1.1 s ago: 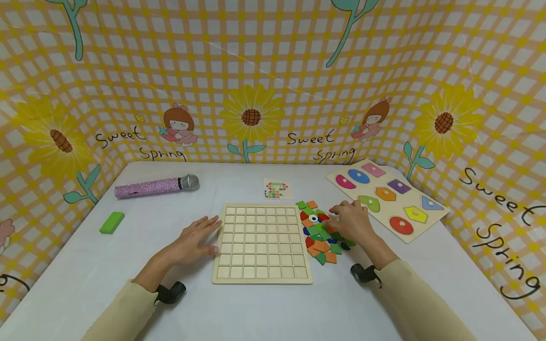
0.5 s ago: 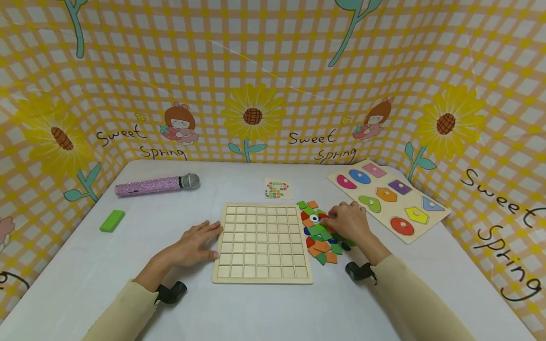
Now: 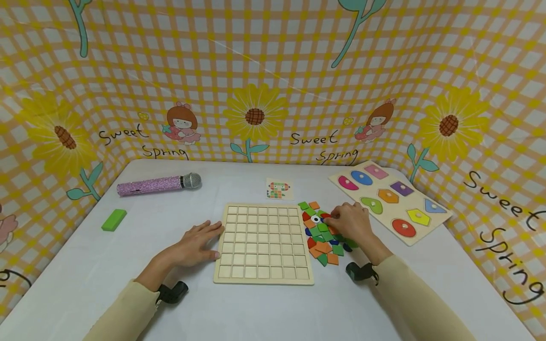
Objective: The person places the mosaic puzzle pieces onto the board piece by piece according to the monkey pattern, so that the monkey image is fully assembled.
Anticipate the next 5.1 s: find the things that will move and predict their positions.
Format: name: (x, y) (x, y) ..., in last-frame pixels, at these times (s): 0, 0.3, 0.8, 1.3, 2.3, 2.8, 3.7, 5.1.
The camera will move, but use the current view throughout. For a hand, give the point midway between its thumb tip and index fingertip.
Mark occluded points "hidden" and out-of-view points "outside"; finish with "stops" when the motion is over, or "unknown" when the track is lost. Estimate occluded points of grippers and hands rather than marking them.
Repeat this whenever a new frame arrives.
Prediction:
red quarter-circle tile: (325, 216) (326, 216) (319, 211) (292, 210) (243, 215) (242, 218) stops
right hand: (342, 218) (343, 217) (335, 212) (308, 210) (260, 215) (260, 218) (272, 210) (335, 213)

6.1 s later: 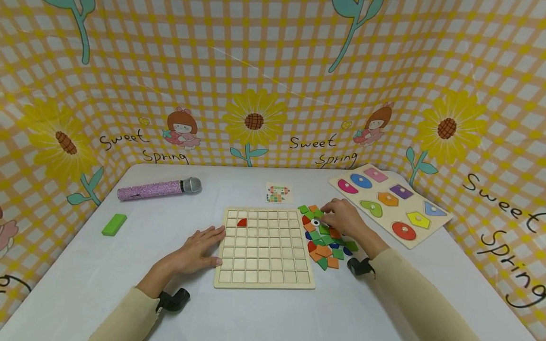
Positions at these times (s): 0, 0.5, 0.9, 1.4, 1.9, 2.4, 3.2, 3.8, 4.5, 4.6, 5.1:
green square tile: (319, 214) (287, 212) (262, 215) (252, 222) stops
right hand: (334, 214) (302, 212) (280, 214) (270, 221) (269, 223) (271, 219) (319, 207) (326, 213) (329, 215) (329, 215) (325, 213)

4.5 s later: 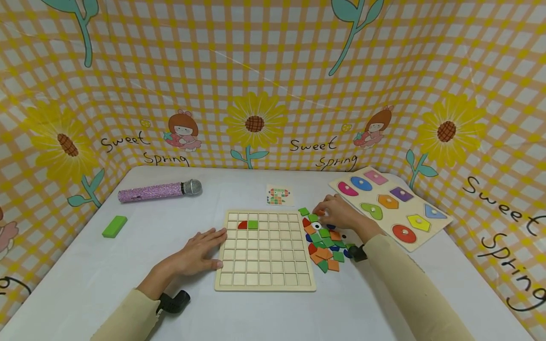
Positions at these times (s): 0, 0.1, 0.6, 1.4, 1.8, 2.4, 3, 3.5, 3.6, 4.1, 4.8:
green square tile: (312, 218) (312, 218) (309, 215) (267, 219) (264, 224) stops
right hand: (329, 217) (329, 217) (325, 215) (285, 220) (281, 224) (281, 224) (308, 207) (318, 206) (318, 207) (318, 211) (320, 212)

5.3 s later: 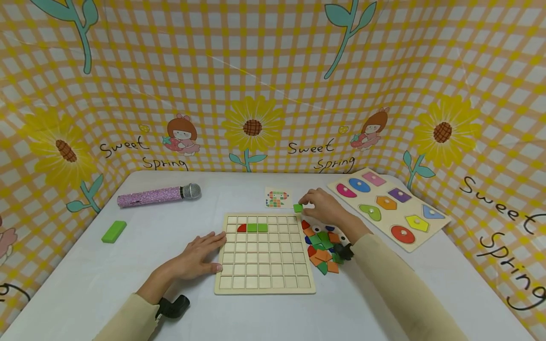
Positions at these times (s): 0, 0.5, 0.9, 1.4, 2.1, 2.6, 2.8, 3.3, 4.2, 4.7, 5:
green square tile: (298, 208) (287, 216) (276, 226) stops
right hand: (315, 209) (304, 217) (292, 225) (290, 227) (290, 224) (313, 216) (324, 220) (341, 226) (350, 235) (347, 235) (353, 230)

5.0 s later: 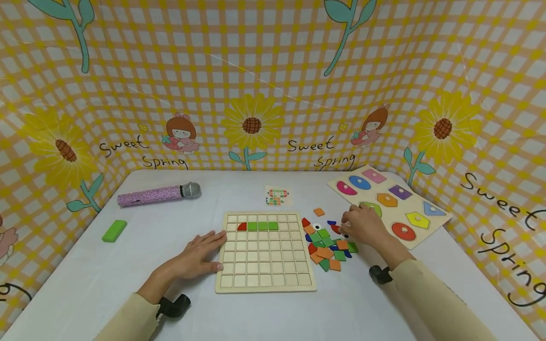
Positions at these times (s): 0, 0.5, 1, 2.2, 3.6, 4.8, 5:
red quarter-circle tile: (336, 229) (333, 228) (330, 226) (328, 227) (282, 226) stops
right hand: (353, 228) (348, 230) (343, 226) (340, 227) (294, 225) (322, 220) (333, 225)

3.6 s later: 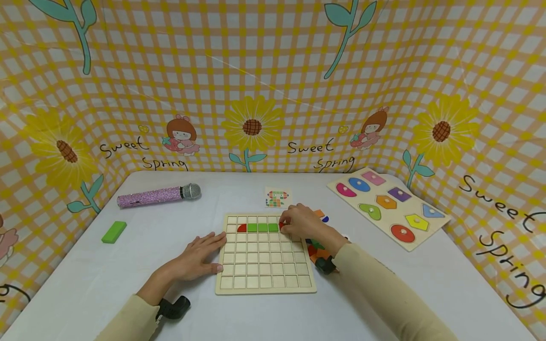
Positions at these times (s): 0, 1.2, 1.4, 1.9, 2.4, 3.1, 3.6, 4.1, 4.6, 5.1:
blue semicircle tile: (308, 240) (308, 240) (308, 240) (308, 240) (308, 238) (309, 237) (310, 239) (287, 235) (247, 233) (235, 234)
right hand: (294, 227) (322, 221) (333, 226) (326, 238) (321, 239) (322, 239) (324, 239) (301, 236) (262, 235) (250, 234)

